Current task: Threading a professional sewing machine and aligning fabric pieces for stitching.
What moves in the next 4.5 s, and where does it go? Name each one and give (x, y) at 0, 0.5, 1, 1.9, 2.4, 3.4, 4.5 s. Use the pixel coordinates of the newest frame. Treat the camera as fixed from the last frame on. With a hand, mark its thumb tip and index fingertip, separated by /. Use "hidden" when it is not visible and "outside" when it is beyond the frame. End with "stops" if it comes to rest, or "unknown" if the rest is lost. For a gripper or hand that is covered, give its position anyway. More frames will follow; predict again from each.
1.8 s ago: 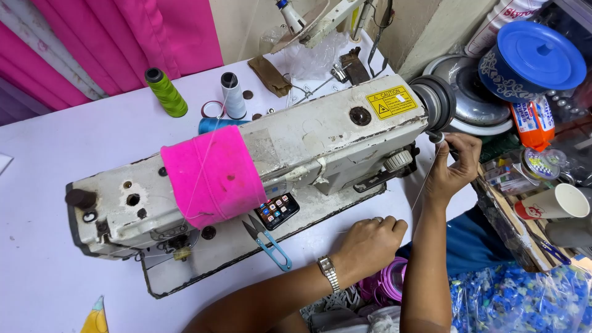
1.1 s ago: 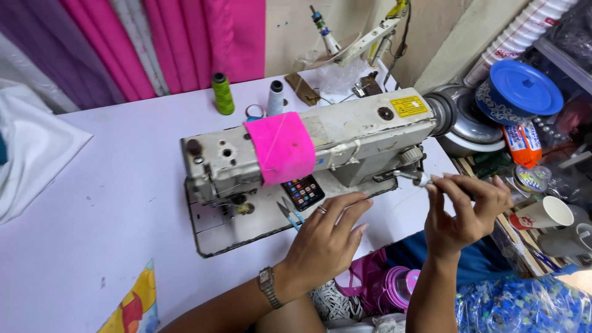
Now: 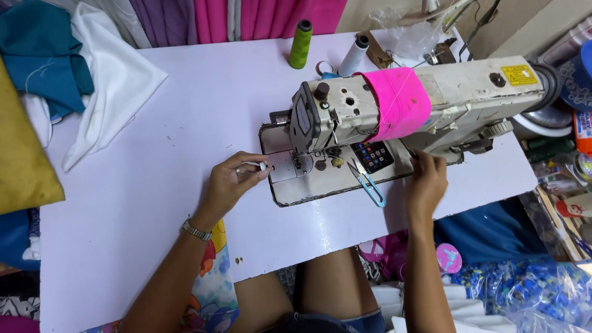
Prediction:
black-handled screwdriver: (413, 155) (400, 162) stops
small metal bobbin: (263, 166) (263, 176) (263, 177) (250, 171) (244, 165) (220, 155) (220, 155)
light blue thread snips: (367, 183) (366, 178) (330, 203) (309, 200) (353, 169) stops
left hand: (266, 175)/(265, 157) (263, 182)/(261, 170) (265, 183)/(267, 173) (253, 173)/(254, 166) (243, 171)/(241, 160) (308, 173)/(319, 162) (248, 165)/(248, 173)
right hand: (415, 158)/(418, 151) (365, 183)/(375, 178) (322, 207)/(325, 197) (296, 202)/(316, 202) (346, 178)/(348, 173) (326, 170)/(331, 173) outside

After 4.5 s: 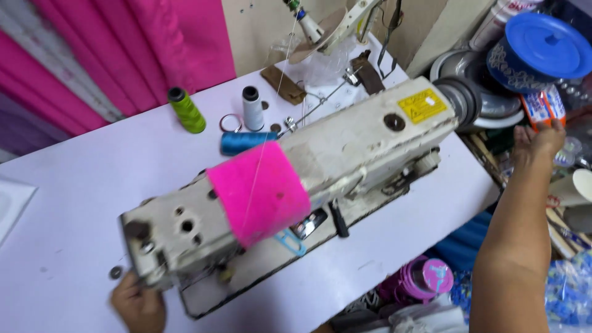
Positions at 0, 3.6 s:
blue lidded plastic container: (538, 54) (491, 53)
right hand: (550, 126)/(552, 116) (528, 58)/(538, 39)

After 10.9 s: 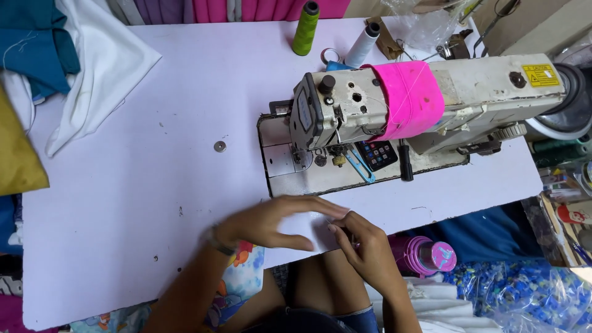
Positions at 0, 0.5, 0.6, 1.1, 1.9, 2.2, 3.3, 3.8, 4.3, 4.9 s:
white thread strand: (291, 168) (313, 183) (310, 182) (301, 178) (282, 166) (307, 173) (319, 187) (317, 189) (299, 169) (277, 154)
left hand: (313, 247)/(335, 216) (311, 191)/(312, 204) (307, 187)/(307, 200) (290, 183)/(296, 185) (267, 171)/(268, 167) (301, 192)/(303, 162) (311, 186)/(312, 187) (313, 196)/(316, 194) (288, 158)/(284, 159) (290, 158)/(285, 156)
right hand: (337, 228)/(335, 230) (360, 203)/(356, 207) (374, 196)/(373, 199) (357, 193)/(358, 188) (345, 187)/(341, 186) (316, 191)/(313, 190) (328, 190)/(326, 189) (330, 188)/(327, 189) (320, 191)/(317, 188) (312, 189)/(310, 188)

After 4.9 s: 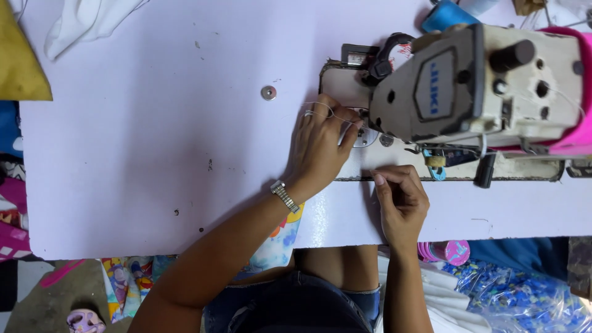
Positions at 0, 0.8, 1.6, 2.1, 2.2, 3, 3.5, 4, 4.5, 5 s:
white thread strand: (344, 118) (341, 116) (356, 119) (358, 118) (358, 118) (454, 186) (435, 174) (409, 193) (419, 170) (428, 163)
left hand: (358, 127)/(352, 123) (357, 124)/(351, 122) (360, 123)/(354, 122) (362, 124)/(359, 120) (362, 123)/(359, 120) (381, 207)/(378, 212) (392, 229)/(388, 231) (385, 233)/(381, 236) (388, 229)/(384, 233) (392, 234)/(383, 226)
right hand: (378, 175)/(374, 172) (375, 170)/(371, 168) (381, 144)/(385, 140) (380, 132)/(382, 134) (383, 134)/(385, 138) (561, 196)/(548, 189) (467, 167)/(489, 172) (403, 199)/(409, 197) (456, 226)/(437, 210) (458, 159)/(470, 154)

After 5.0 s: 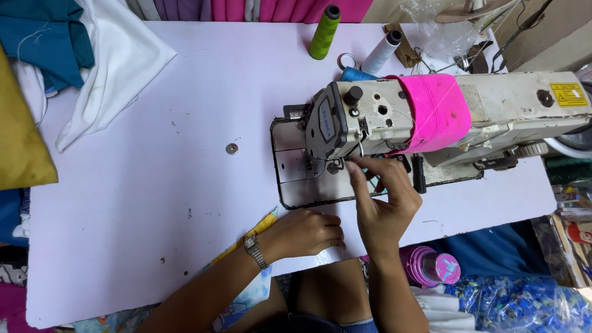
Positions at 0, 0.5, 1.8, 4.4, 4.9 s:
white thread strand: (346, 176) (333, 195) (323, 171) stops
left hand: (344, 243)/(338, 239) (318, 198)/(325, 197) (308, 171)/(315, 171) stops
right hand: (348, 164)/(354, 159) (346, 199)/(346, 200) (333, 173)/(334, 180) unknown

